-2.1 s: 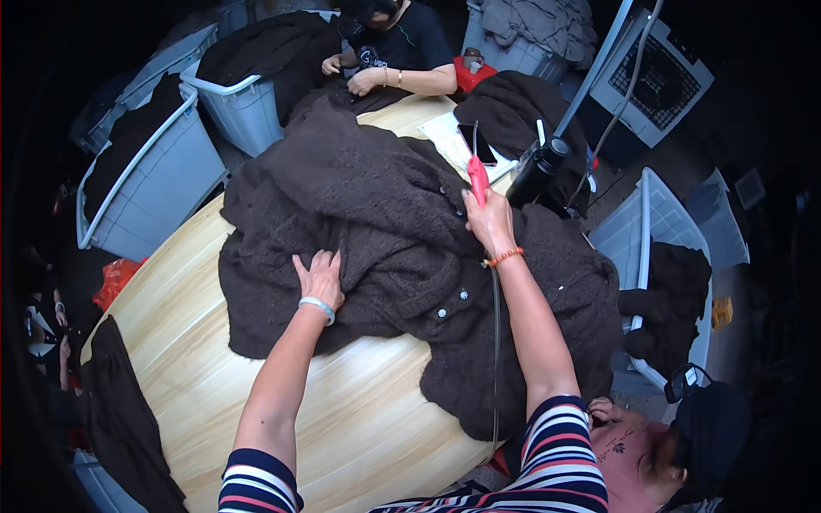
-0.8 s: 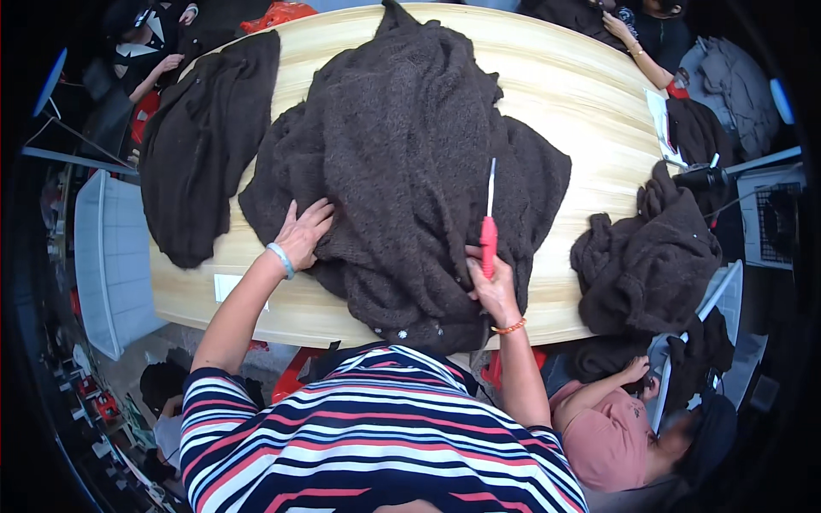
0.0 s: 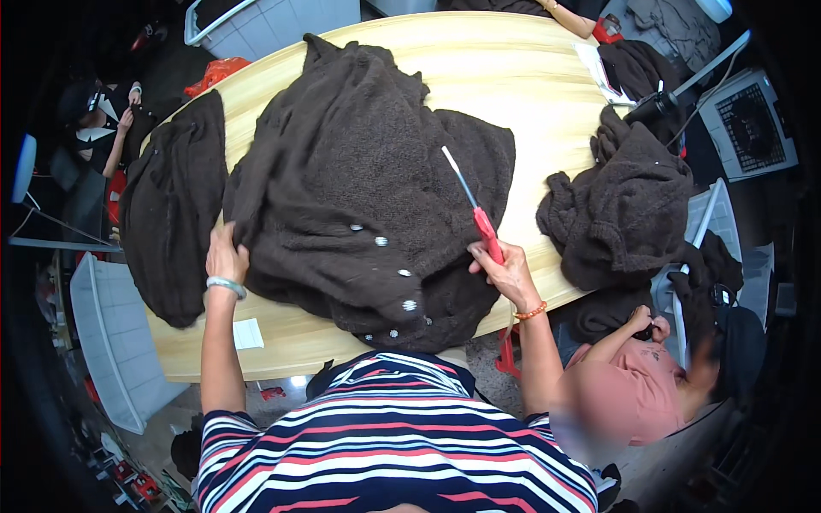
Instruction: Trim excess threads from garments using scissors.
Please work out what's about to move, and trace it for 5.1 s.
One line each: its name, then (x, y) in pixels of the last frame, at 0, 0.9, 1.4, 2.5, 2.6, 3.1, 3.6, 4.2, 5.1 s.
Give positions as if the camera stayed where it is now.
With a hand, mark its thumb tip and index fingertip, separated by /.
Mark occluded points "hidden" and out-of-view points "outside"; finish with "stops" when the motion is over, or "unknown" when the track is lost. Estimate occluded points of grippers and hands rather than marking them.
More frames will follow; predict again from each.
red-handled thread trimming tool: (484, 226) (467, 216) (481, 195) (437, 320) (438, 325) (449, 352) (441, 298) (452, 335) (500, 286)
dark brown buttoned cardigan: (359, 192) (352, 193) (354, 188) (343, 178) (342, 179) (349, 183) (352, 179) (362, 172) (336, 191)
left hand: (240, 248)/(230, 222) (345, 189)/(343, 167) (343, 170)/(342, 154) (374, 252)/(380, 220) (380, 273)/(386, 240) (395, 302)/(400, 268) (366, 230)/(347, 193) (369, 243)/(364, 211) (336, 330)/(334, 314)
right hand: (474, 250)/(470, 251) (464, 234)/(477, 224) (460, 211)/(454, 197) (441, 339)/(456, 334) (442, 344)/(456, 339) (458, 369)/(468, 364) (449, 314)/(460, 310) (462, 349)/(467, 342) (499, 301)/(502, 294)

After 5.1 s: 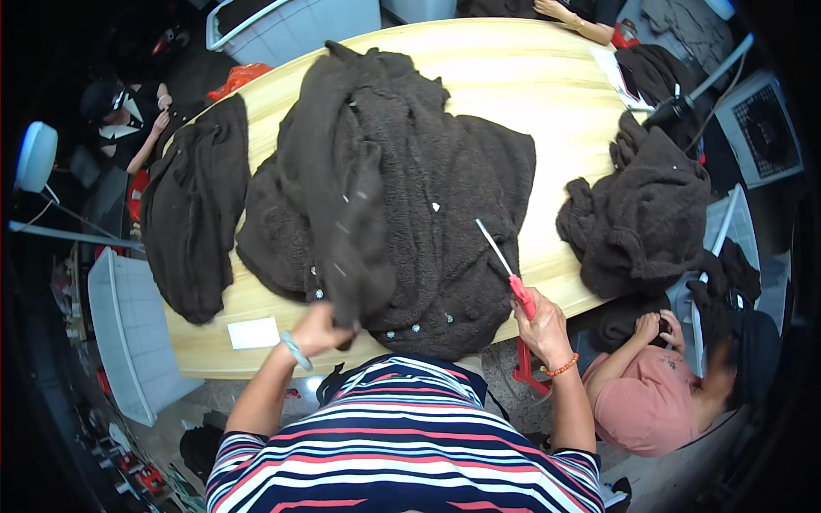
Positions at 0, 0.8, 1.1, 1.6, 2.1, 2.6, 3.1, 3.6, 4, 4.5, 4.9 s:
red-handled thread trimming tool: (518, 290) (449, 351) (451, 310) (463, 336) (463, 336) (464, 325) (467, 316) (468, 283) (465, 272) (481, 299) (449, 361)
dark brown buttoned cardigan: (359, 192) (358, 208) (354, 215) (359, 217) (357, 208) (359, 204) (360, 193) (379, 188) (376, 190) (358, 204) (350, 206)
left hand: (354, 328)/(354, 313) (390, 285)/(388, 286) (387, 294)/(383, 298) (387, 291)/(388, 289) (391, 280)/(379, 270) (396, 266)/(378, 273) (410, 239)/(383, 220) (397, 225)/(396, 219) (396, 223)/(395, 221) (396, 250)/(392, 237) (380, 272)/(384, 263)
right hand: (517, 305)/(520, 298) (459, 365)/(466, 358) (464, 323)/(474, 318) (474, 348)/(482, 339) (477, 349)/(479, 338) (475, 341)/(483, 335) (484, 330)/(488, 324) (479, 299)/(487, 296) (475, 289)/(484, 286) (489, 313)/(496, 308) (467, 373)/(473, 364)

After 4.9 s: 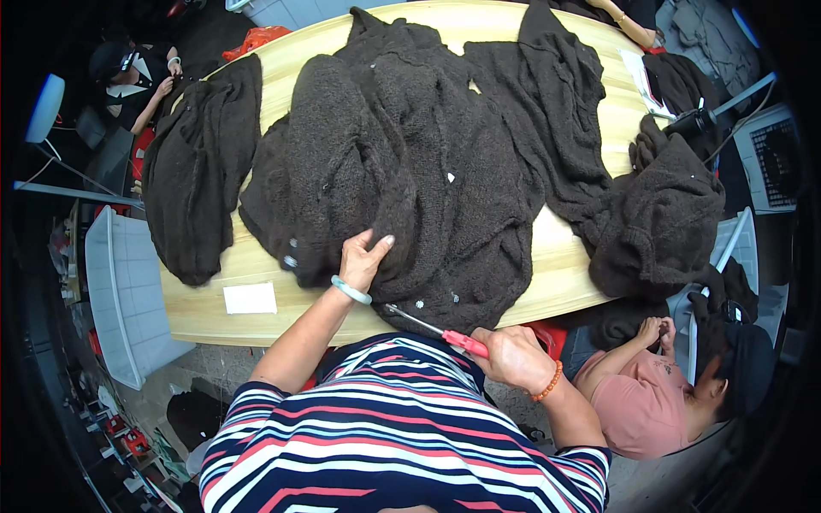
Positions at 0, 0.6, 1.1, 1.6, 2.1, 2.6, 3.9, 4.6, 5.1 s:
red-handled thread trimming tool: (457, 339) (422, 347) (451, 325) (440, 301) (508, 265) (520, 260) (519, 192) (580, 261) (568, 249)
dark brown buttoned cardigan: (366, 167) (356, 160) (347, 165) (346, 167) (305, 183) (114, 296) (197, 161) stops
dark brown buttoned cardigan: hidden hidden hidden hidden (373, 169) (373, 169) (373, 169) (410, 172) (418, 169)
left hand: (391, 239)/(395, 230) (349, 263)/(354, 254) (310, 272)/(300, 266) (298, 275)/(288, 250) (204, 277)/(218, 248) unknown
right hand: (475, 353)/(482, 344) (444, 361)/(445, 349) (460, 341)/(463, 331) (447, 319)/(450, 309) (477, 267)/(474, 256) (499, 274)/(495, 266) (503, 197)/(505, 204) (573, 271)/(573, 265) (562, 259)/(562, 255)

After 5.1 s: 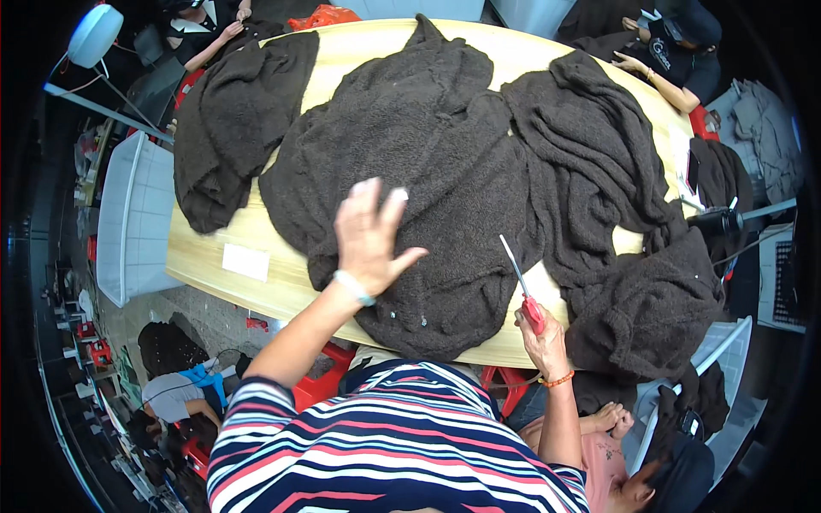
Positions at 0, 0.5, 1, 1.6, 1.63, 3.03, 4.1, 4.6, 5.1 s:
red-handled thread trimming tool: (531, 309) (530, 309) (493, 276) (503, 294) (502, 294) (459, 300) (453, 280) (459, 260) (475, 241)
dark brown buttoned cardigan: (404, 199) (384, 165) (366, 178) (359, 174) (361, 177) (397, 190) (405, 181) (413, 170) (411, 160)
left hand: (418, 249)/(398, 191) (307, 88)/(295, 82) (329, 147)/(304, 121) (326, 170)/(338, 159) (338, 185)/(349, 173) (395, 227)/(385, 208) (403, 196)/(386, 174) (401, 185)/(395, 187) (431, 116)/(405, 92)
right hand: (521, 317)/(524, 313) (517, 315)/(519, 312) (482, 286)/(487, 282) (495, 302)/(498, 297) (493, 304)/(497, 298) (468, 315)/(474, 311) (460, 294)/(467, 292) (465, 276)/(475, 278) (480, 258)/(488, 256)

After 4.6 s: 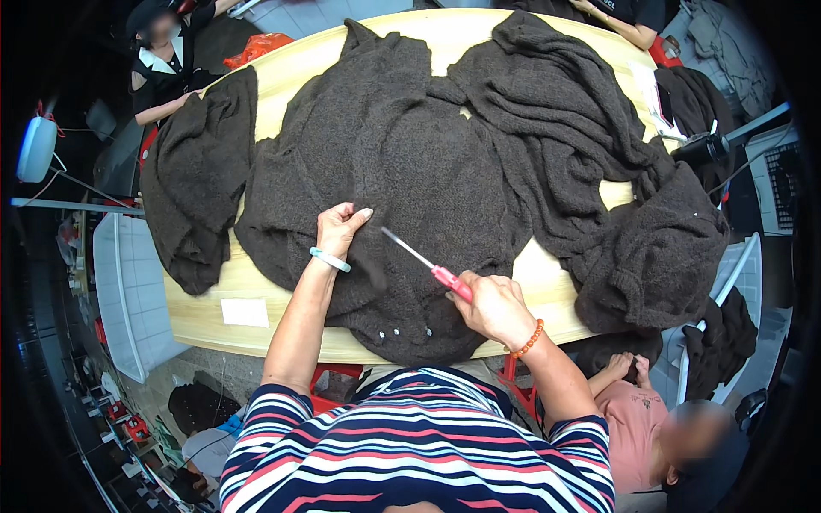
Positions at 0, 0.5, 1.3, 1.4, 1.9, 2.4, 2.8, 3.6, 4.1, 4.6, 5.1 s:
red-handled thread trimming tool: (446, 278) (458, 255) (449, 231) (440, 266) (471, 308) (468, 315) (436, 334) (378, 241) (419, 268) (446, 294) (450, 299)
dark brown buttoned cardigan: (378, 192) (375, 180) (366, 187) (364, 192) (356, 235) (336, 236) (317, 245) (280, 194) (277, 217) (281, 234) (296, 217)
left hand: (371, 210)/(365, 215) (383, 128)/(350, 110) (368, 187)/(356, 175) (363, 199)/(355, 188) (338, 293)/(329, 268) (248, 310)/(255, 312) (325, 339)/(328, 341) (307, 181)/(303, 161) (304, 263)/(329, 243) (306, 234)/(318, 218) (338, 222)/(341, 213)
right hand: (456, 294)/(467, 292) (467, 271)/(475, 267) (457, 244)/(470, 244) (446, 281)/(459, 277) (473, 320)/(483, 318) (469, 330)/(478, 327) (438, 345)/(450, 339) (382, 261)/(398, 257) (421, 284)/(435, 280) (445, 311)/(461, 307) (454, 316)/(467, 310)

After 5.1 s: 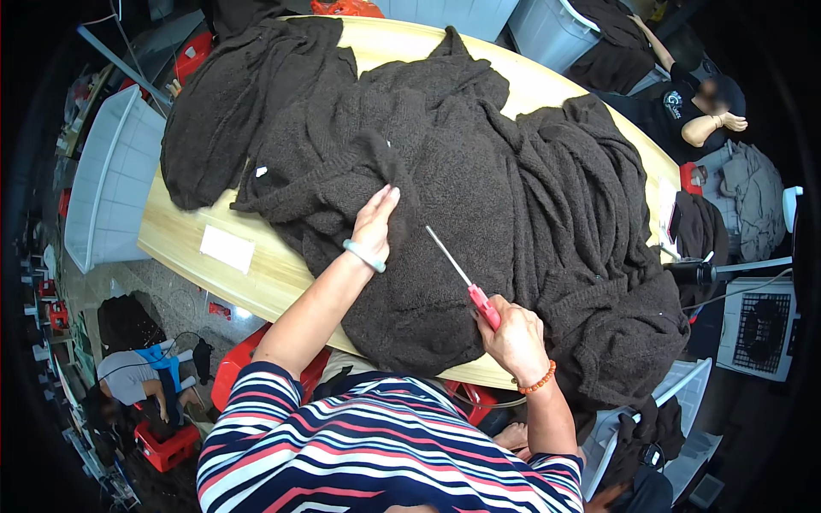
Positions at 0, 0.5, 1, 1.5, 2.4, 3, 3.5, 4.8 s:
red-handled thread trimming tool: (480, 300) (455, 314) (455, 309) (441, 289) (416, 258) (420, 235) (406, 244) (420, 315)
dark brown buttoned cardigan: (353, 167) (344, 168) (342, 169) (340, 168) (328, 158) (329, 154) (313, 157) (330, 173)
left hand: (395, 191)/(395, 185) (375, 222)/(380, 211) (358, 197)/(357, 189) (364, 226)/(369, 223) (346, 189)/(350, 186) (360, 158)/(356, 155) (334, 177)/(341, 176) (263, 225)/(258, 216)
right hand: (479, 316)/(491, 315) (457, 328)/(468, 325) (459, 323)/(468, 319) (450, 304)/(462, 302) (423, 273)/(436, 269) (424, 251)/(436, 250) (409, 260)/(424, 259) (426, 330)/(435, 325)

